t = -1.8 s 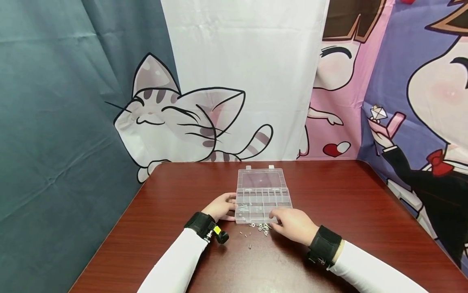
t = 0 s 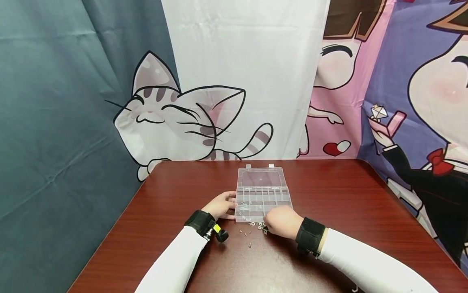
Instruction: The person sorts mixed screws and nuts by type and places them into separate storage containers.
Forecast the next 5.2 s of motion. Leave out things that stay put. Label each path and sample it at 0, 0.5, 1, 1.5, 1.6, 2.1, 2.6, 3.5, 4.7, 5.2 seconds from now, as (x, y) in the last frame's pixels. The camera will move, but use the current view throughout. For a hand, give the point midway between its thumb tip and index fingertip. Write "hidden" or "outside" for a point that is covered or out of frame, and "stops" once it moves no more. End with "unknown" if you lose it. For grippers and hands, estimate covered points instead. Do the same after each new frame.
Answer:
small silver screw: (265, 223) (265, 223) (253, 210) (241, 207) stops
right hand: (266, 225) (266, 225) (251, 214) (239, 211) (238, 212) (237, 214) (237, 214) (251, 216) (259, 232) (259, 234)

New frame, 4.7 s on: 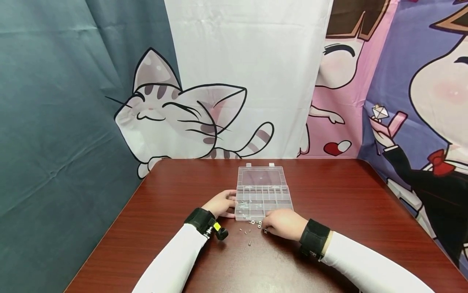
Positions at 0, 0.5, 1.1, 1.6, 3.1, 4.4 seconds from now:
silver hex nut: (265, 231) (264, 230) (264, 229) (263, 224) (252, 210) (253, 213)
right hand: (259, 230) (259, 232) (263, 232) (261, 227) (248, 211) (258, 215)

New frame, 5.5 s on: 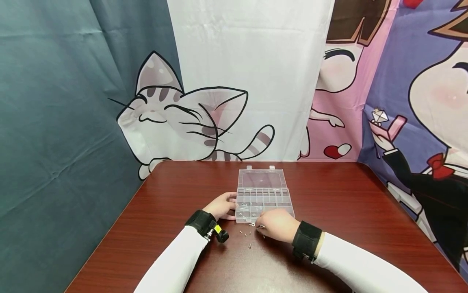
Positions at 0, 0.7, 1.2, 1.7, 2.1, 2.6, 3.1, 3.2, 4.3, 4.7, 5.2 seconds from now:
silver hex nut: (257, 228) (256, 227) (255, 221) (255, 210) (255, 212) (255, 212) (256, 217) stops
right hand: (253, 230) (253, 230) (252, 227) (253, 213) (253, 216) (251, 216) (252, 213) (253, 214) (260, 227) (259, 227) (256, 230)

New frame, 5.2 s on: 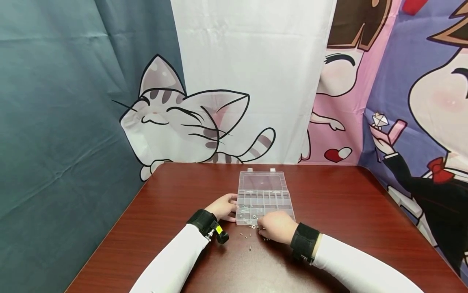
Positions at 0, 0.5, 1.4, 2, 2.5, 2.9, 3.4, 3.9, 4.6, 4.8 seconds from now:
silver hex nut: (259, 227) (258, 227) (256, 224) (255, 211) (255, 213) (255, 214) (254, 216) stops
right hand: (257, 231) (257, 232) (256, 232) (253, 215) (252, 217) (252, 216) (249, 216) (263, 224) (273, 239) (273, 240)

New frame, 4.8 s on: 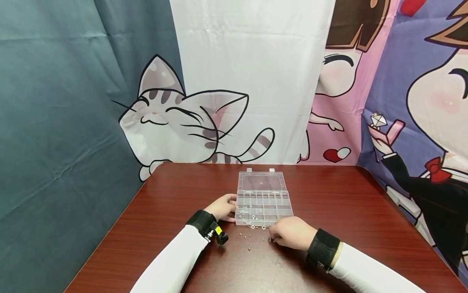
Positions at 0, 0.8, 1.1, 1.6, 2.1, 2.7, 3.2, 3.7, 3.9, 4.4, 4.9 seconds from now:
long silver screw: (272, 238) (271, 236) (272, 223) (267, 199) (267, 203) (266, 204) stops
right hand: (272, 240) (272, 238) (271, 226) (262, 202) (263, 204) (261, 206) (261, 203) (268, 219) (269, 223) (266, 240) (266, 241)

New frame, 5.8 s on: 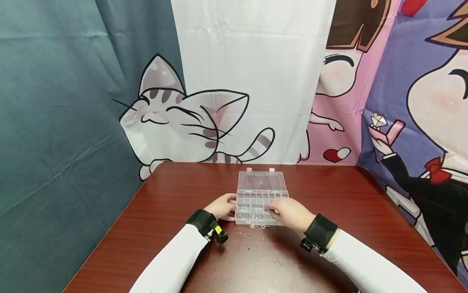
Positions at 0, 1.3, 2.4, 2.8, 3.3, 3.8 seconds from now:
right hand: (262, 212) (262, 207) (269, 213) (270, 224) (266, 231) (267, 231)

